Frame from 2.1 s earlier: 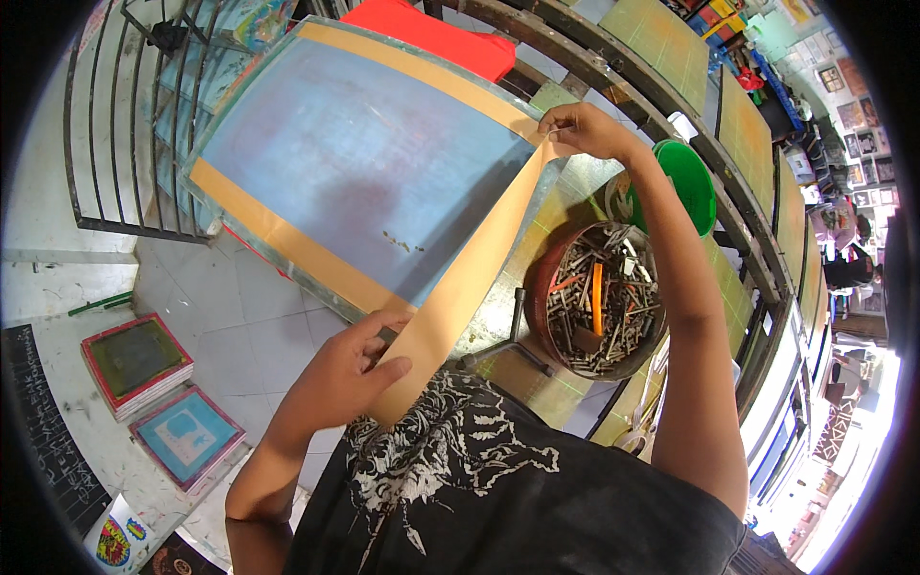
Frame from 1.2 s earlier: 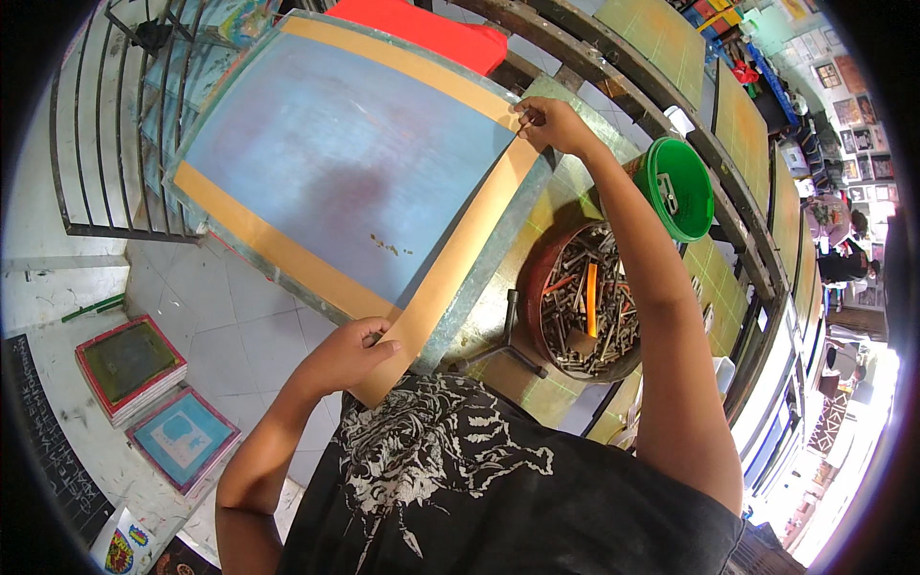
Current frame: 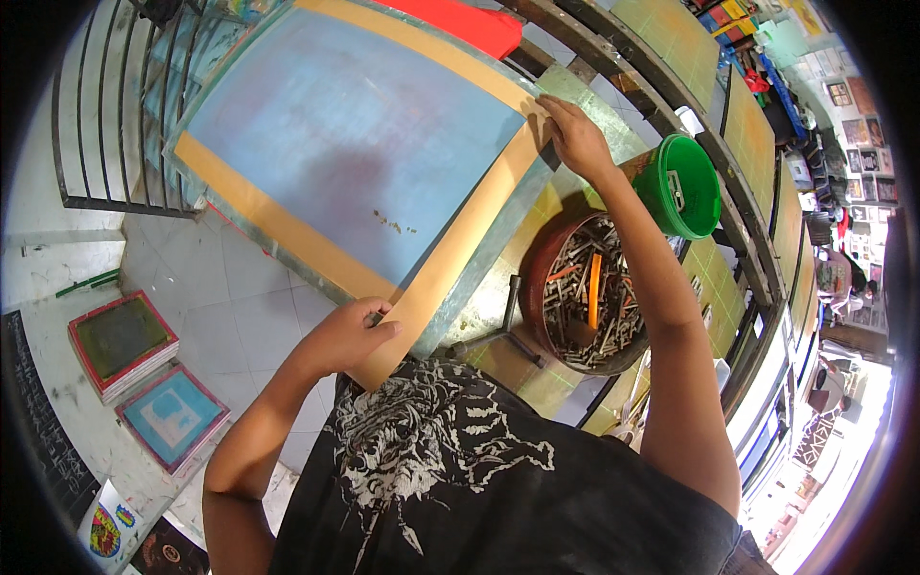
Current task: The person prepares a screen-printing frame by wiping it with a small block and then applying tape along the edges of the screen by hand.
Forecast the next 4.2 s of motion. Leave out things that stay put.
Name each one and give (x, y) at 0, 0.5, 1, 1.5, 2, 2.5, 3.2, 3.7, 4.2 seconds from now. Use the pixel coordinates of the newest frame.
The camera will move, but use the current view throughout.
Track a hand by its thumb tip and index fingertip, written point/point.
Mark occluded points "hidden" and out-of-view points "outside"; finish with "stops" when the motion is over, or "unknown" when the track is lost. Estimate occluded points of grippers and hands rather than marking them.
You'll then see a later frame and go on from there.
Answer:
right hand: (544, 124)/(540, 103) (516, 144)/(522, 103) (517, 145)/(521, 103) (511, 154)/(512, 112) (505, 168)/(506, 120) (507, 157)/(506, 113) (475, 197)/(477, 147) (469, 206)/(482, 151) (456, 279)/(465, 197)

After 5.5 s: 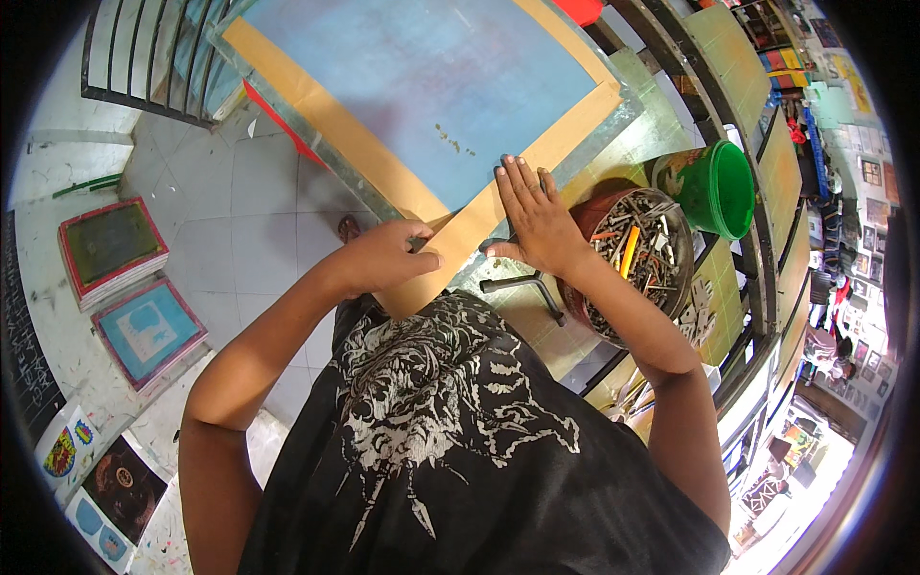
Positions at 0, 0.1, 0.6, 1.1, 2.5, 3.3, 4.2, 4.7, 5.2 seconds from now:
roll of tan tape: (410, 286) (409, 287) (407, 286) (420, 286) (358, 297) (261, 287) (185, 123) (214, 50) (214, 50)
left hand: (436, 257)/(432, 247) (433, 260)/(431, 247) (435, 255)/(424, 247) (444, 264)/(433, 253) (365, 286)/(365, 267) (255, 278)/(266, 266) (188, 110)/(207, 99) (226, 32)/(238, 33) (234, 25)/(239, 33)
right hand: (488, 249)/(506, 170) (483, 253)/(501, 174) (468, 288)/(454, 215) (463, 291)/(450, 219) (473, 247)/(493, 180) (286, 251)/(288, 224) outside outside outside

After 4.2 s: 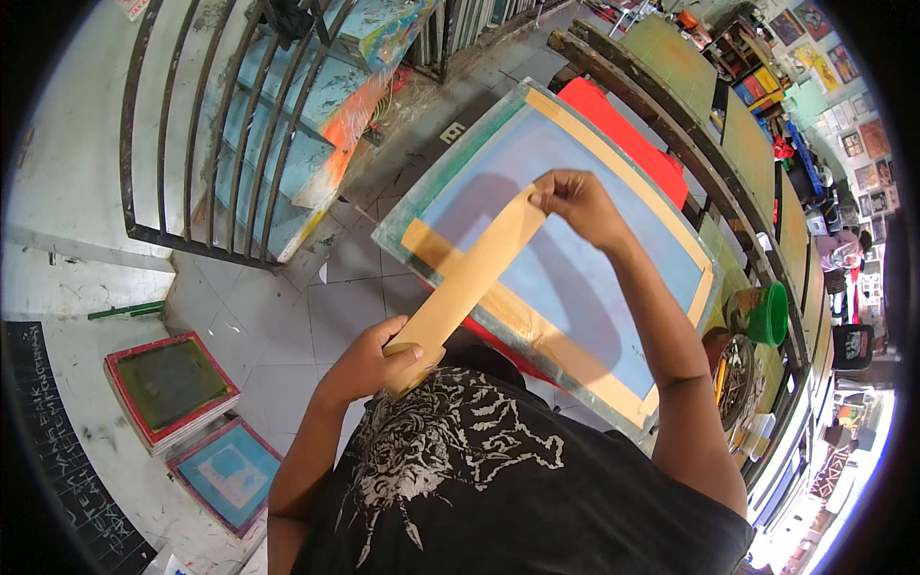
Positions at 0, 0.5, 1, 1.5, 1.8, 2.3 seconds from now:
roll of tan tape: (410, 362) (403, 265) (395, 261) stops
left hand: (419, 352)/(420, 330) (417, 244)/(416, 238) (414, 230)/(412, 235) (414, 235)/(410, 241) (415, 230)/(410, 238) (416, 225)/(411, 235)
right hand: (531, 200)/(529, 199) (531, 108)/(532, 107) (536, 104)/(538, 102) stops

